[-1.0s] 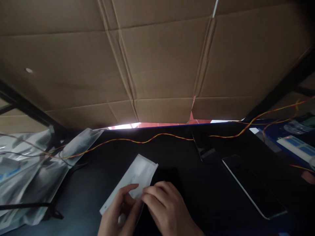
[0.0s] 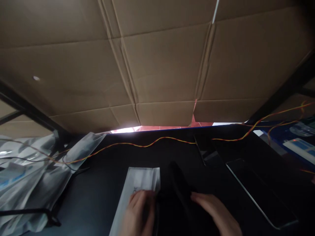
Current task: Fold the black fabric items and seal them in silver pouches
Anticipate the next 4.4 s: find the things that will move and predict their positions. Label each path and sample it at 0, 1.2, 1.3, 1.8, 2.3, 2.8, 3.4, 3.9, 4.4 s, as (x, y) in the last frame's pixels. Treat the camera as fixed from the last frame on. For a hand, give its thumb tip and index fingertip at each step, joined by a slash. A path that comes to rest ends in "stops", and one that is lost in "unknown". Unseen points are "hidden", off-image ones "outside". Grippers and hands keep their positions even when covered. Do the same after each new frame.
frosted silver zip pouch: (137, 200) (141, 204) (142, 203) (147, 204) (145, 203) (146, 199) (150, 208) (150, 207) (151, 204)
left hand: (151, 201)/(154, 197) outside/(162, 193) (164, 233)/(163, 192) outside/(168, 196) outside/(161, 193) outside/(157, 190) (149, 221)/(153, 192) (151, 226)/(153, 189) outside/(160, 191)

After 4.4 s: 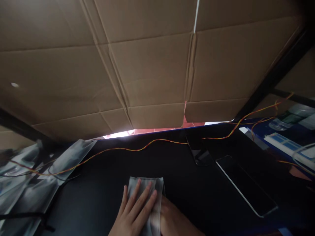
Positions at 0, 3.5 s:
frosted silver zip pouch: (145, 210) (81, 193)
left hand: outside/(154, 195) (147, 203)/(156, 186)
right hand: (150, 217)/(136, 211) (176, 200)/(167, 181)

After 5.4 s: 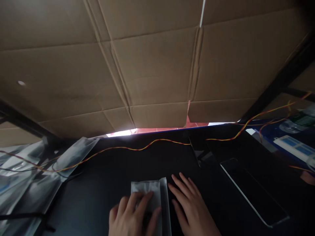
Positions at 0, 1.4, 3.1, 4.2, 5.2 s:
frosted silver zip pouch: hidden (152, 208) (75, 200) stops
black fabric item: hidden hidden (171, 196) (163, 201) (161, 196)
right hand: (176, 199)/(166, 185) (180, 211)/(169, 204) (193, 192)/(190, 179) (198, 204)/(189, 188) (184, 198)/(172, 187)

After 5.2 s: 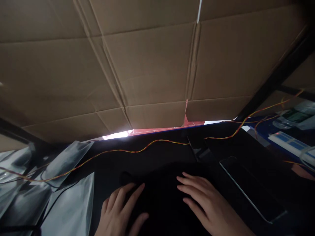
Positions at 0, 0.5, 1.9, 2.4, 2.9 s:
black fabric item: (162, 200) (159, 197) hidden (163, 202) (167, 207)
left hand: (141, 211)/(144, 185) (145, 203)/(145, 179) unknown
right hand: (186, 200)/(174, 189) (179, 207)/(171, 180) unknown

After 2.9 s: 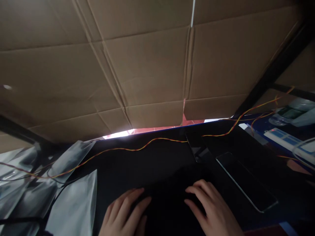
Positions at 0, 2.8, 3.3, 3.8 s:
frosted silver zip pouch: (75, 206) hidden (133, 198) (123, 202)
black fabric item: (166, 200) (165, 193) (169, 196) (168, 210)
right hand: (190, 197)/(186, 192) (161, 207)/(151, 201) (145, 223)/(143, 221) (182, 228)/(173, 204)

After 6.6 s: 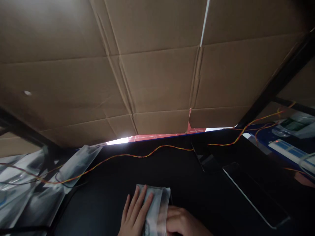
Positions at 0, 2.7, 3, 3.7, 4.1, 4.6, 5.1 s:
frosted silver zip pouch: (153, 214) (133, 204) (84, 211) (84, 219) (84, 219) (84, 219) (85, 212)
left hand: outside/(151, 198) (131, 217)/(140, 196) (93, 210)/(95, 189) (166, 210)/(169, 187) (166, 209)/(170, 187) (138, 208)/(142, 194) (98, 210)/(102, 191)
right hand: outside/(154, 225) (193, 201)/(186, 186) (193, 200)/(185, 190) (180, 211)/(173, 188) stops

